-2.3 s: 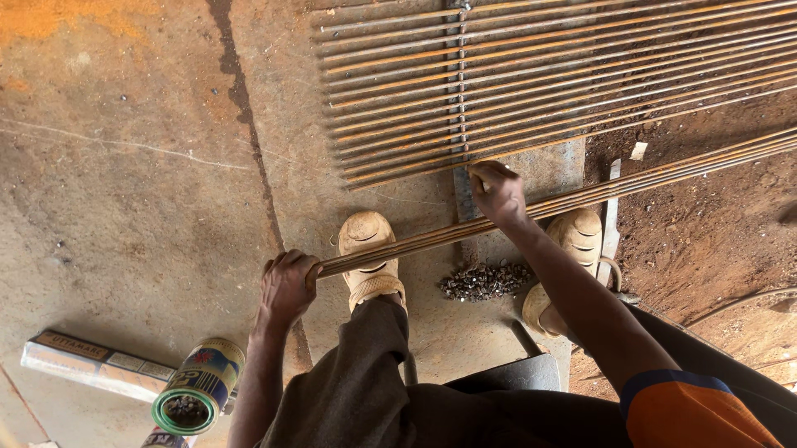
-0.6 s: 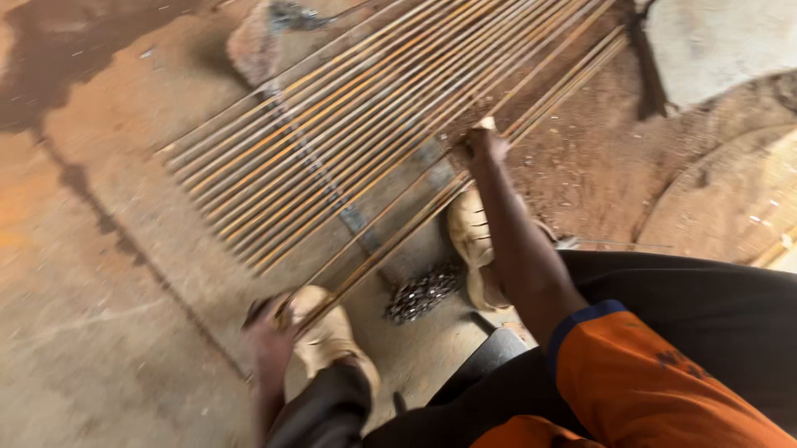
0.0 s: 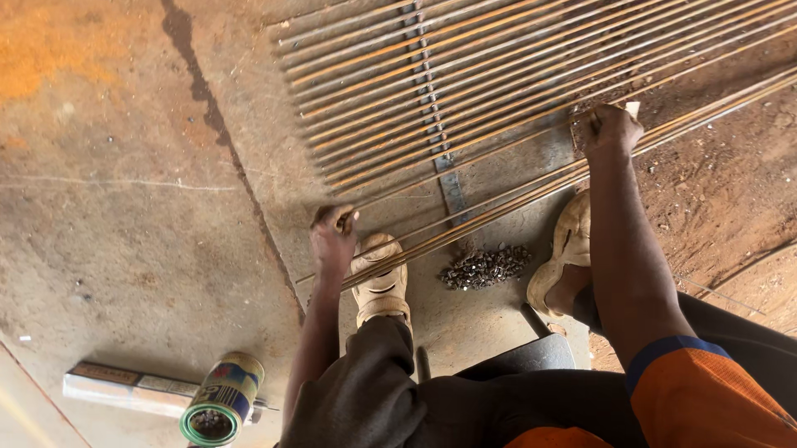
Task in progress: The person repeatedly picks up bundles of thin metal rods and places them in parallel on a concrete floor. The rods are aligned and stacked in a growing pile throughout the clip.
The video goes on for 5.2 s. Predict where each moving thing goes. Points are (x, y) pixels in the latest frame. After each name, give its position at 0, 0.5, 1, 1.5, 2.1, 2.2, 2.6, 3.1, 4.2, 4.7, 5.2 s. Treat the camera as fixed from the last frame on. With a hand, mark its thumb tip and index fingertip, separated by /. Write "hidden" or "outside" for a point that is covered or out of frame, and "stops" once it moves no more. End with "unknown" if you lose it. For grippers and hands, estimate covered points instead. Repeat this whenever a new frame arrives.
thin rusty metal rod: (548, 128) (547, 122) (542, 123) (524, 131) (540, 125) (541, 124) (542, 123) (551, 117) stops
left hand: (355, 209)/(349, 203) (348, 203)/(331, 192) (347, 204)/(318, 188) (347, 197)/(325, 184) (331, 191)/(324, 183) (341, 196)/(318, 182) (349, 205)/(308, 181) (338, 228)/(321, 216) (336, 269)/(330, 270) (335, 273)/(328, 273) (335, 276)/(328, 273)
right hand: (594, 102)/(605, 103) (589, 96)/(611, 105) (590, 88)/(602, 94) (591, 89)/(602, 99) (589, 88)/(594, 93) (589, 87)/(595, 93) (596, 86)/(610, 98) (465, 274)/(458, 267) (464, 162)/(460, 159) (457, 163)/(454, 159) (457, 160)/(453, 162)

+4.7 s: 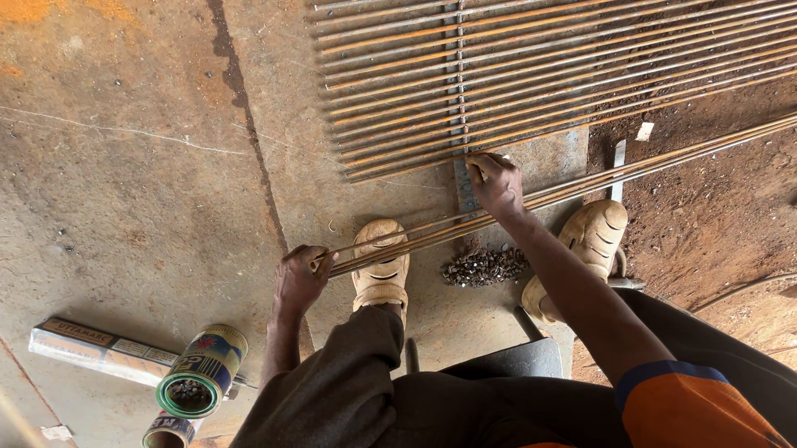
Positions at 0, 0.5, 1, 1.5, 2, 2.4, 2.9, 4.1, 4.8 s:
thin rusty metal rod: (554, 188) (557, 186) (558, 185) (552, 182) (571, 169) (578, 159) (570, 150) (539, 146) (556, 141)
left hand: (333, 256)/(326, 255) (332, 259)/(325, 256) (326, 262)/(318, 257) (311, 257)/(306, 251) (314, 252)/(313, 241) (340, 234)/(339, 224) (356, 218)/(350, 211) (353, 199)/(328, 169) (351, 196)/(331, 166)
right hand: (471, 161)/(468, 157) (471, 158)/(467, 160) (469, 158)/(465, 157) (593, 148)/(613, 154) (623, 149)/(608, 143) (641, 137)/(627, 132) (632, 125)/(644, 127) (622, 122)/(651, 126) (627, 105)/(634, 120)

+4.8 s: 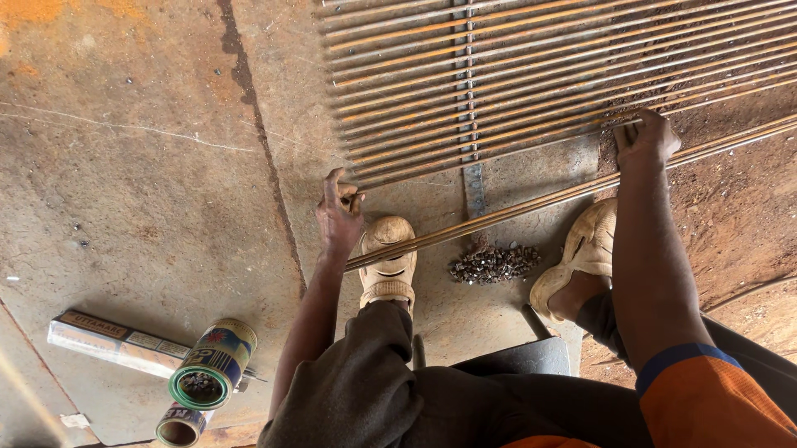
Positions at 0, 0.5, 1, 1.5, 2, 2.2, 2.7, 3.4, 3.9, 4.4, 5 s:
thin rusty metal rod: (567, 137) (566, 138) (571, 137) (583, 135) (585, 134) (585, 134) (586, 136) (585, 136) (585, 136) (591, 131) (584, 133)
left hand: (359, 192)/(339, 162) (361, 187)/(344, 160) (361, 187)/(343, 158) (364, 189)/(342, 157) (359, 186)/(340, 153) (362, 187)/(340, 154) (365, 191)/(343, 157) (355, 197)/(330, 165) (375, 194)/(370, 181) (401, 186)/(395, 172) (395, 195)/(395, 174)
right hand: (640, 100)/(648, 115) (639, 100)/(646, 114) (642, 100)/(641, 116) (639, 100)/(638, 118) (641, 99)/(636, 112) (637, 101)/(639, 120) (634, 105)/(639, 120) (469, 268)/(443, 255) (451, 272)/(451, 256) (506, 175)/(499, 176) (574, 135)/(569, 127)

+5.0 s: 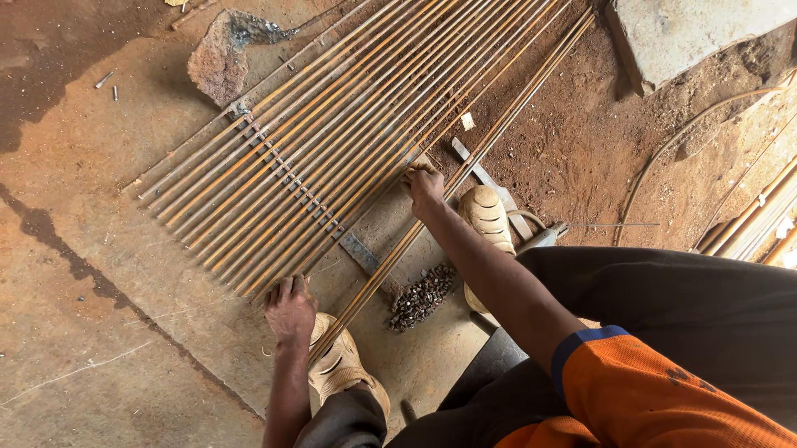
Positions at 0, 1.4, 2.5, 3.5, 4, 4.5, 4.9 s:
bundle of thin metal rods: (451, 188) (451, 188) (451, 188) (458, 177) (433, 212) stops
thin rusty metal rod: hidden hidden hidden hidden (426, 203) (423, 199) (429, 177)
left hand: (312, 290)/(300, 274) (318, 274)/(304, 267) (313, 273)/(303, 264) (309, 340)/(295, 338) (282, 385)/(278, 373) (258, 386)/(254, 383) (279, 354)/(277, 348)
right hand: (410, 162)/(403, 159) (353, 229)/(348, 225) (354, 228)/(343, 229) (406, 173)/(401, 173) (441, 167)/(462, 160) (445, 157)/(438, 158) (449, 140)/(444, 136)

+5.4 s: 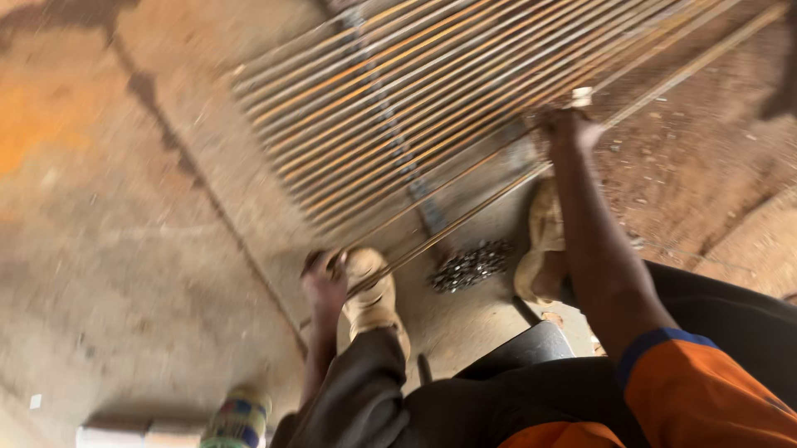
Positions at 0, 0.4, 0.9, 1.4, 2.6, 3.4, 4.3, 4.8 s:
bundle of thin metal rods: (529, 175) (529, 175) (529, 175) (529, 175) (529, 175) (529, 175) (545, 166) (540, 168)
thin rusty metal rod: (517, 138) (510, 139) (483, 151) (497, 141) (522, 125) stops
left hand: (341, 257)/(334, 257) (341, 248)/(324, 238) (342, 241)/(310, 230) (339, 240)/(307, 225) (335, 240)/(305, 229) (313, 264)/(283, 247) (316, 292)/(297, 283) (318, 299)/(304, 292)
right hand: (556, 105)/(558, 101) (547, 102)/(559, 105) (547, 100)/(558, 104) (546, 95)/(553, 101) (551, 96)/(550, 98) (495, 240)/(490, 226) (480, 248)/(468, 239) (485, 246)/(460, 232)

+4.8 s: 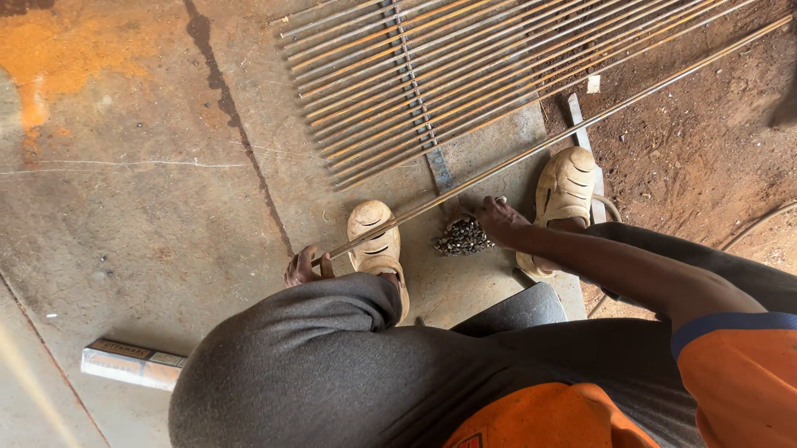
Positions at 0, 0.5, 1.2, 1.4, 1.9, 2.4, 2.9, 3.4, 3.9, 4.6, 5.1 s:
bundle of thin metal rods: (548, 142) (546, 143) (544, 144) (544, 145) (545, 145) (537, 151) (536, 152) (536, 154) (538, 149) (529, 151) (523, 164)
left hand: (326, 252)/(314, 244) (327, 254)/(316, 248) (332, 254)/(324, 253) (333, 256)/(326, 255) (332, 255)/(326, 258) (330, 260)/(325, 265) (330, 260)/(327, 263) (330, 259)/(330, 264) (330, 258)/(329, 261) (310, 259)/(308, 260) (318, 250)/(316, 246)
right hand: (490, 220)/(467, 206) (474, 213)/(475, 215) (463, 176)/(457, 177) (466, 171)/(462, 169) (460, 146)/(456, 148) (444, 148)/(441, 147) (447, 150)/(441, 147) (445, 148)/(440, 147) (438, 168)/(440, 166) (547, 123)/(540, 122) (560, 115)/(551, 110)

